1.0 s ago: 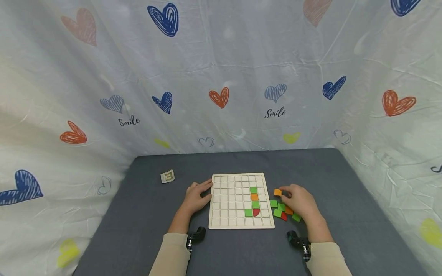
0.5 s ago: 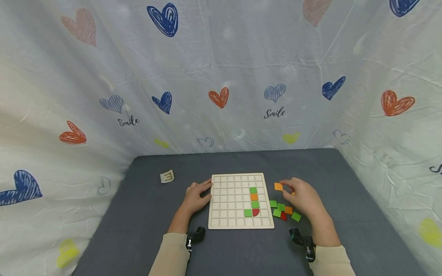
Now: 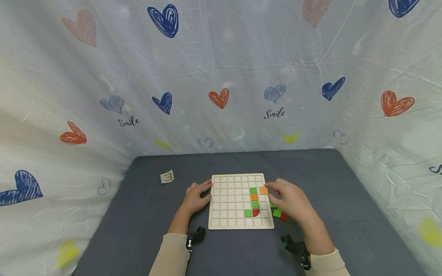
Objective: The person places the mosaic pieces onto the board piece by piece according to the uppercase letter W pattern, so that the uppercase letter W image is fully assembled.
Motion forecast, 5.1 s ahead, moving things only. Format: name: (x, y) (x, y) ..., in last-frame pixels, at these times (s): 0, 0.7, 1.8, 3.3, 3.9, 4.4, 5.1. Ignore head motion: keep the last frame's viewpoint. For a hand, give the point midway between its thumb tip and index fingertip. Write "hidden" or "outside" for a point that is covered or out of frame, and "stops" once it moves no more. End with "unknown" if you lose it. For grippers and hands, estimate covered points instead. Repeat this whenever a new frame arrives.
orange square tile: (263, 190) (240, 207) (239, 213) stops
green square tile: (273, 205) (273, 205) (273, 205) (273, 205) (273, 203) (274, 197) (261, 190)
right hand: (265, 193) (242, 208) (240, 213) (282, 197) (272, 205) (274, 200) (261, 194)

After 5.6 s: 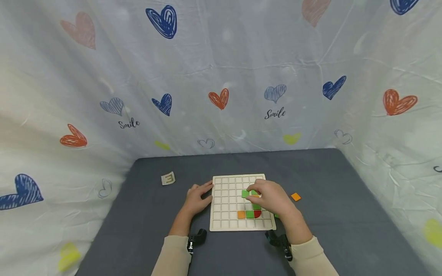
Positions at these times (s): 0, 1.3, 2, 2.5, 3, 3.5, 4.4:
green square tile: (245, 194) (240, 206) stops
right hand: (246, 197) (239, 207) (264, 189) (283, 186) (294, 194) (293, 197) (291, 194)

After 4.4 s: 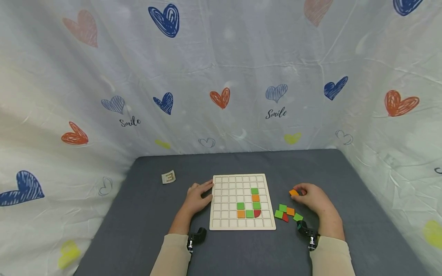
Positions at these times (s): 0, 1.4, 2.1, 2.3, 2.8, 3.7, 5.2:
orange square tile: (294, 192) (255, 190) (243, 197) stops
right hand: (292, 194) (254, 192) (242, 200) (241, 200) (236, 200) (241, 200) (283, 206)

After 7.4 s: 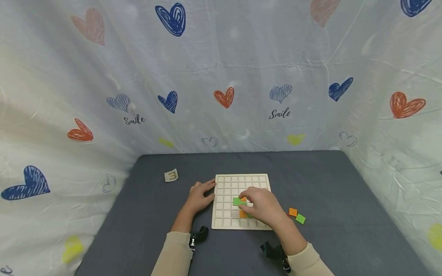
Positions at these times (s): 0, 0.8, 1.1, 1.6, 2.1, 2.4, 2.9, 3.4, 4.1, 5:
green square tile: (237, 202) (235, 214) stops
right hand: (238, 204) (236, 215) (235, 214) (242, 211) (277, 216) (286, 220) (288, 222) (290, 225) (285, 226) (287, 222)

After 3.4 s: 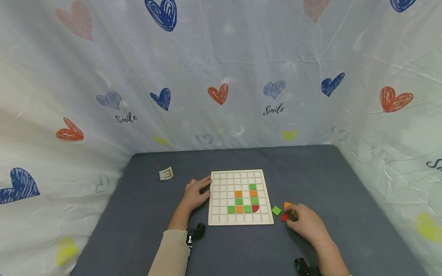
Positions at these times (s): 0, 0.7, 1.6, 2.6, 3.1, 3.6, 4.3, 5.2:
red quarter-circle tile: (285, 217) (283, 217) (282, 213) (250, 192) (236, 196) (224, 206) (222, 209) (223, 210)
right hand: (285, 219) (280, 220) (282, 217) (251, 195) (235, 199) (223, 208) (221, 211) (249, 192)

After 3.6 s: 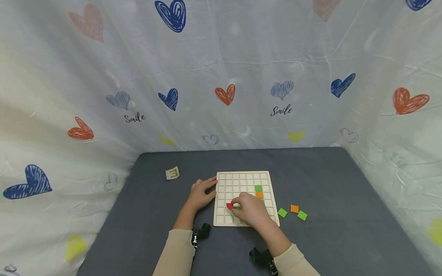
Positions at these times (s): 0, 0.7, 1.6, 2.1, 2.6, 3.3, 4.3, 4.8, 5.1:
green square tile: (282, 212) (282, 212) (282, 212) (282, 212) (282, 211) (282, 212) (277, 188) (254, 181) (240, 184)
right hand: (229, 209) (227, 212) (255, 193) (278, 201) (283, 211) (281, 213) (278, 191) (255, 183) (240, 186)

